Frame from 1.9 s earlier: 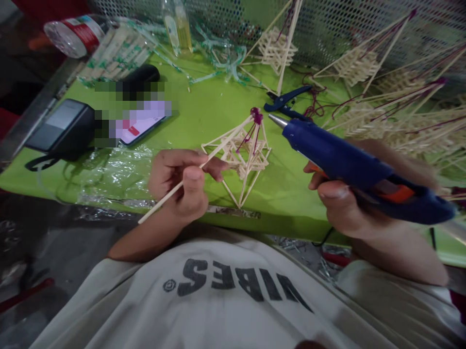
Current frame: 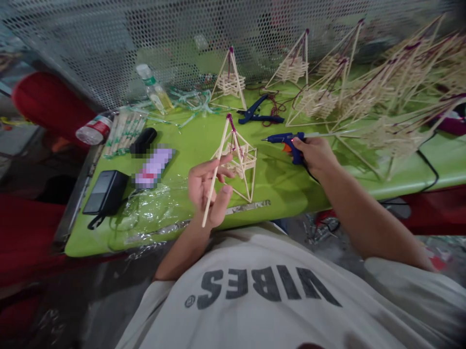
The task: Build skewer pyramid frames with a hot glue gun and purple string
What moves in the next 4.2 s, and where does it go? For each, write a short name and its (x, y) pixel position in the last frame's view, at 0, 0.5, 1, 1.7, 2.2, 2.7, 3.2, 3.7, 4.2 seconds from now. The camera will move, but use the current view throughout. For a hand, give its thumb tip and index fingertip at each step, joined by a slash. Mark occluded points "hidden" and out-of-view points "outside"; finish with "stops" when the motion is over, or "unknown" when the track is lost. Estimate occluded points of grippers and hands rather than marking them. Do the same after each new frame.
blue hot glue gun: (291, 144) (282, 147) stops
skewer pyramid with purple string and handle: (239, 161) (238, 161) (234, 156) (234, 159) (234, 161) (234, 156) stops
left hand: (235, 193)/(218, 165) (244, 196)/(233, 167) unknown
right hand: (289, 137)/(291, 146) (277, 155)/(284, 146) (261, 202)/(238, 201) (269, 170)/(262, 155) (275, 165)/(266, 148) (276, 156)/(266, 141) (276, 158)/(267, 142) (283, 136)/(279, 131) (270, 150)/(267, 146)

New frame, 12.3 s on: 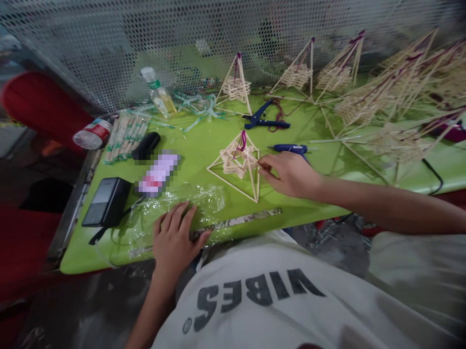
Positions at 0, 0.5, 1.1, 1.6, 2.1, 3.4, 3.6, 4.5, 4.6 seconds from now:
skewer pyramid with purple string and handle: (239, 162) (235, 160) (253, 122) (312, 89) (308, 103) (312, 103) stops
left hand: (207, 227)/(196, 207) (208, 227)/(197, 208) (209, 228)/(197, 208) (210, 228)/(197, 208) (209, 227)/(197, 207) (187, 240)/(180, 220) (187, 242)/(178, 217) (172, 259)/(167, 236) (149, 247)/(155, 228)
right hand: (263, 170)/(260, 169) (281, 132)/(281, 141) (330, 71)/(317, 74) (360, 40)/(369, 52) (360, 54)/(362, 69) (330, 109)/(331, 109) (305, 124)/(303, 125) (224, 176)/(208, 169) (221, 163)/(211, 148)

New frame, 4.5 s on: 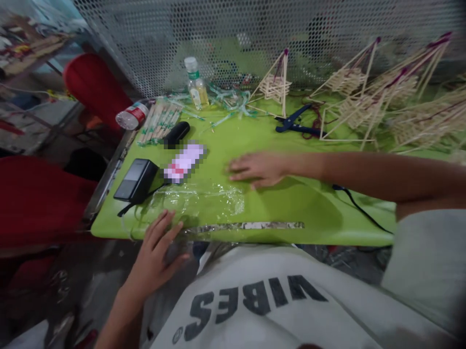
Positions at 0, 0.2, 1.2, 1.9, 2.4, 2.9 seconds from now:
bunch of plastic-wrapped skewers: (164, 120) (164, 120) (167, 113) (180, 52) (247, 138) (234, 131)
single plastic-wrapped skewer packet: hidden hidden hidden hidden (257, 131) (279, 122)
left hand: (182, 246)/(183, 223) (166, 230)/(175, 214) (180, 84)/(175, 74) (199, 69)/(198, 63) (266, 139)/(257, 145) (248, 125)/(249, 129)
right hand: (245, 176)/(229, 166) (243, 162)/(235, 144) (267, 220)/(281, 221) unknown

